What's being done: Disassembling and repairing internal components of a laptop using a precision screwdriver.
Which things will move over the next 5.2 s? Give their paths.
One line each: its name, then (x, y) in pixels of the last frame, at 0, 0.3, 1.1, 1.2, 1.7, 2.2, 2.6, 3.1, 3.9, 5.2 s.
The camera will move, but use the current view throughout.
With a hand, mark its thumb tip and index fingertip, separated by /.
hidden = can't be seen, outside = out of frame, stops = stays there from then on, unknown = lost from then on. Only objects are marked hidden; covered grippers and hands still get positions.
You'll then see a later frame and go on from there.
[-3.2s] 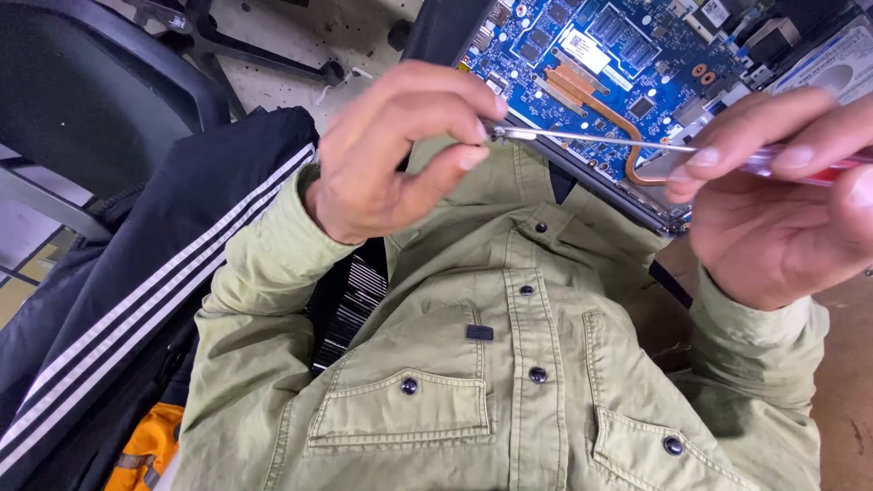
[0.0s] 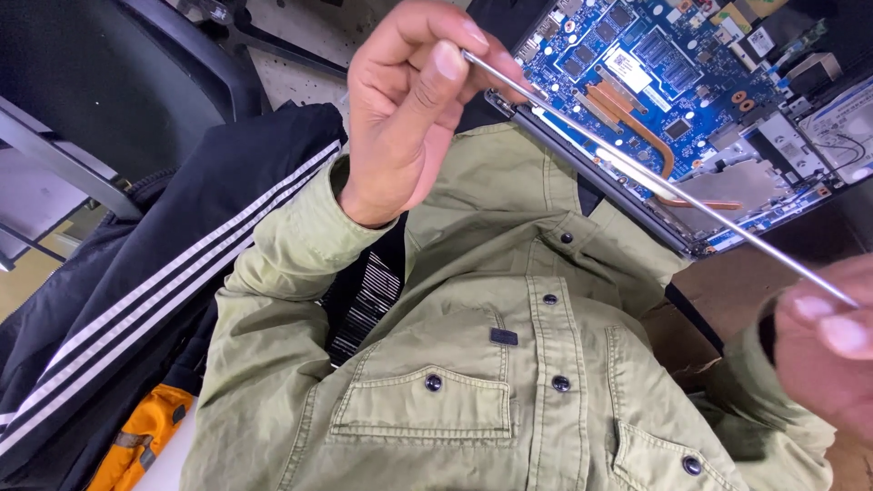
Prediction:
red-handled long screwdriver: (709, 214) (713, 172) (772, 215) (747, 208) (690, 187) (566, 214) (519, 259) (519, 263) (502, 265) (586, 209)
opened laptop with blue motherboard: (696, 89) (696, 89) (719, 77) (721, 77) (718, 79) (716, 63) stops
tiny screw: (464, 53) (457, 39) (493, 58) (496, 60) (512, 68) hidden hidden hidden hidden hidden
left hand: (451, 57)/(477, 46) (435, 49)/(481, 25) (504, 67)/(511, 35) (509, 73)/(517, 36) (509, 80)/(515, 38) (488, 128)/(521, 76) (455, 146)/(454, 157) (495, 154)/(525, 148) (513, 141)/(507, 152) (485, 117)/(520, 81)
right hand: outside/(838, 355) outside outside/(871, 296) outside/(837, 282) (798, 339)/(777, 250) (533, 281)/(580, 206) (453, 228)/(579, 203) (480, 248)/(554, 227) (460, 265)/(534, 229) (550, 256)/(596, 212)

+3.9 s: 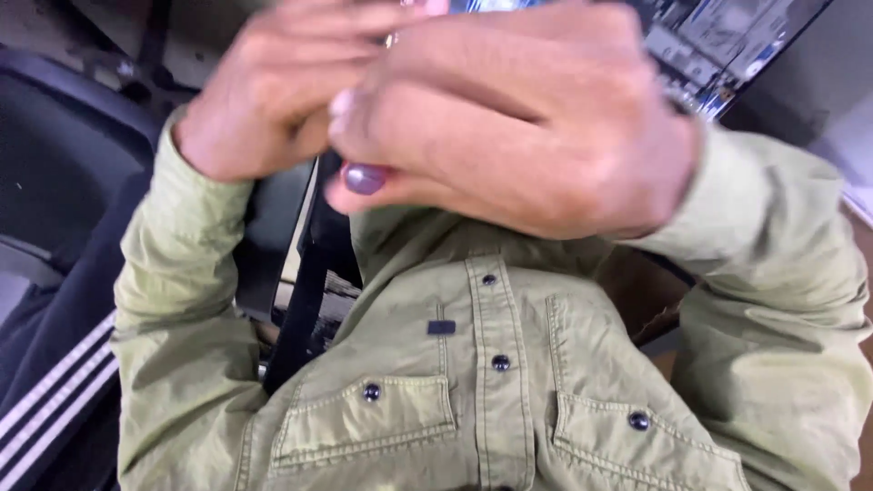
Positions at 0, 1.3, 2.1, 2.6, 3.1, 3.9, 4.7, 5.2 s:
red-handled long screwdriver: (366, 170) (450, 108) (763, 159) (734, 165) (739, 173) (656, 116) outside outside
black laptop battery: hidden hidden hidden hidden hidden (523, 15) outside outside
left hand: (386, 75)/(393, 95) (347, 52)/(370, 7) unknown
right hand: (316, 173)/(391, 129) (427, 163)/(465, 114) outside outside outside (613, 107)/(621, 68) outside outside

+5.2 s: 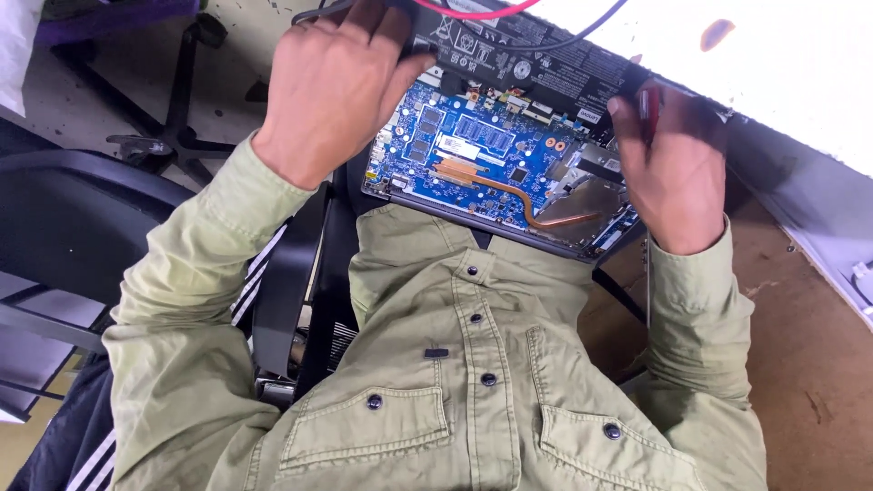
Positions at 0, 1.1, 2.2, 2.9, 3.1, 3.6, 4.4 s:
red-handled long screwdriver: (649, 120) (642, 250) (630, 243) (620, 246) (615, 252) (632, 151) (642, 137)
black laptop battery: (518, 57) (518, 60) (516, 69) (507, 86) (503, 83) (515, 85) (516, 70)
left hand: (437, 59)/(376, 62) (435, 69)/(355, 91) (437, 82)/(345, 80) (432, 91)/(361, 82) (432, 88)/(345, 94) (429, 68)/(389, 23) (413, 43)/(380, 17)
right hand: (617, 105)/(645, 114) (604, 113)/(642, 139) (579, 132)/(625, 114) (583, 134)/(622, 147) (588, 126)/(627, 137) (581, 134)/(623, 148) (577, 124)/(624, 146)

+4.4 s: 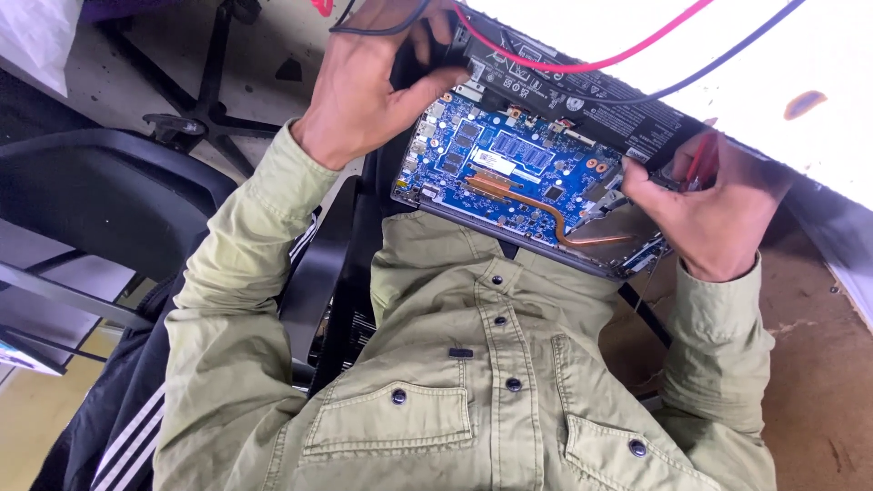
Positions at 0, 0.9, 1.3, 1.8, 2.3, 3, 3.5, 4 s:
red-handled long screwdriver: (698, 170) (705, 162) (702, 161) (703, 162) (707, 172) (689, 249) (705, 258) (856, 307)
black laptop battery: (570, 90) (566, 88) (565, 84) (560, 82) (584, 90) (713, 150) (689, 133) (664, 113)
opened laptop with blue motherboard: (552, 136) (552, 136) (552, 136) (552, 136) (559, 141) (632, 158) stops
left hand: (468, 67)/(438, 41) (465, 71)/(450, 32) (470, 73)/(418, 27) (468, 64)/(408, 28) (486, 78)/(447, 49) (605, 160)/(572, 126) (595, 151)/(533, 148) (446, 31)/(535, 40)
right hand: (628, 150)/(678, 177) (631, 144)/(681, 170) (631, 141)/(678, 166) (633, 140)/(685, 167) (631, 163)/(693, 184) (650, 227)/(679, 183) (666, 239)/(692, 194) outside

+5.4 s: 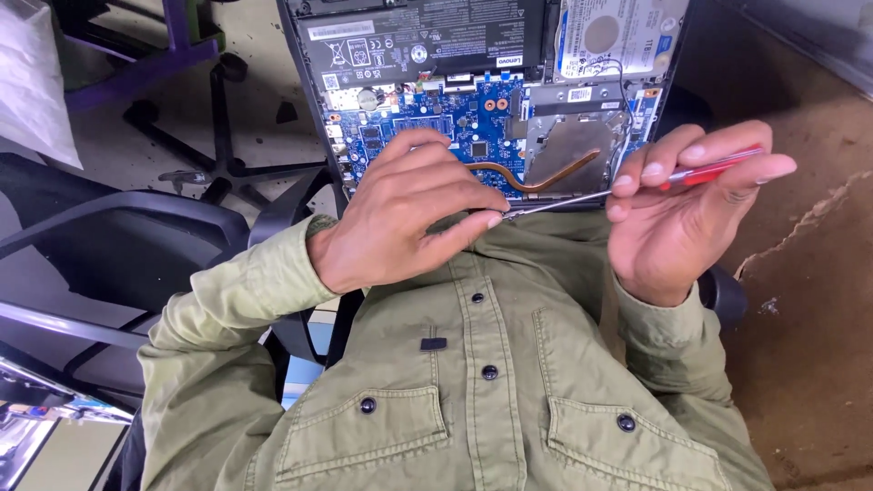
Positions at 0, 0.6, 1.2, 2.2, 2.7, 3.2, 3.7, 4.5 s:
red-handled long screwdriver: (634, 188) (606, 196) (663, 209) (642, 216) (675, 232) (742, 180) (735, 170) (605, 147)
tiny screw: hidden hidden (424, 173) (414, 164) (486, 118) (554, 74) (549, 69) (508, 51)
left hand: (499, 216)/(504, 208) (496, 213)/(494, 223) (413, 171)/(431, 173) (406, 164)/(422, 159) (397, 187)/(449, 134) (456, 121)/(495, 48) (467, 107)/(495, 43) (488, 123)/(496, 45)
right hand: (776, 169)/(693, 160) (760, 156)/(678, 159) (862, 250)/(801, 242) (860, 296)/(778, 265) outside/(831, 291) outside/(835, 254) outside/(822, 235) (688, 280)/(630, 241)

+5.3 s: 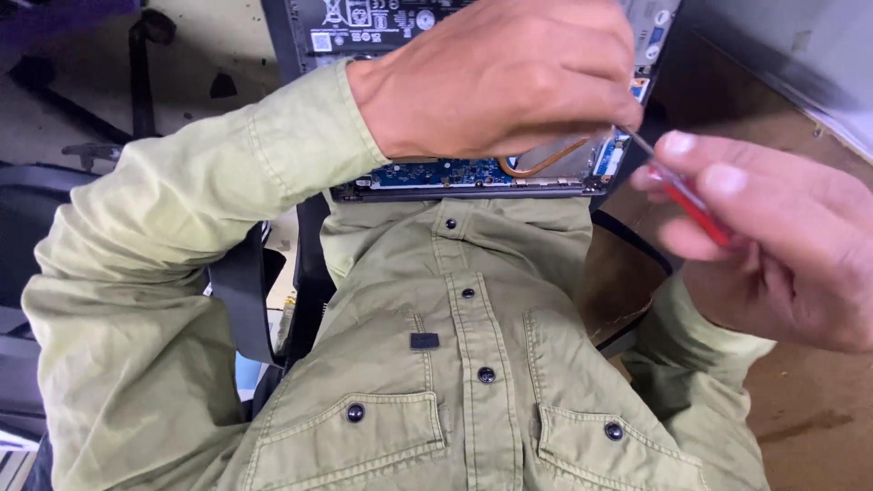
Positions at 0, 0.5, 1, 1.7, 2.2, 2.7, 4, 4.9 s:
red-handled long screwdriver: (652, 157) (669, 163) (690, 216) (743, 156) (736, 170) (734, 165) (674, 193) (677, 185)
tiny screw: hidden hidden hidden hidden hidden (587, 152) (474, 162) (472, 142)
left hand: (630, 138)/(622, 126) (640, 132)/(641, 124) (604, 124)/(635, 139) (568, 155)/(588, 126) (587, 176)/(588, 157) (578, 147)/(575, 148) (479, 175)/(475, 155) (473, 155)/(475, 138)
right hand: (687, 223)/(727, 185) (651, 243)/(789, 176) (676, 232)/(708, 177) outside/(815, 166) outside/(837, 159) outside/(813, 156) (851, 254)/(775, 233) (862, 263)/(780, 232)

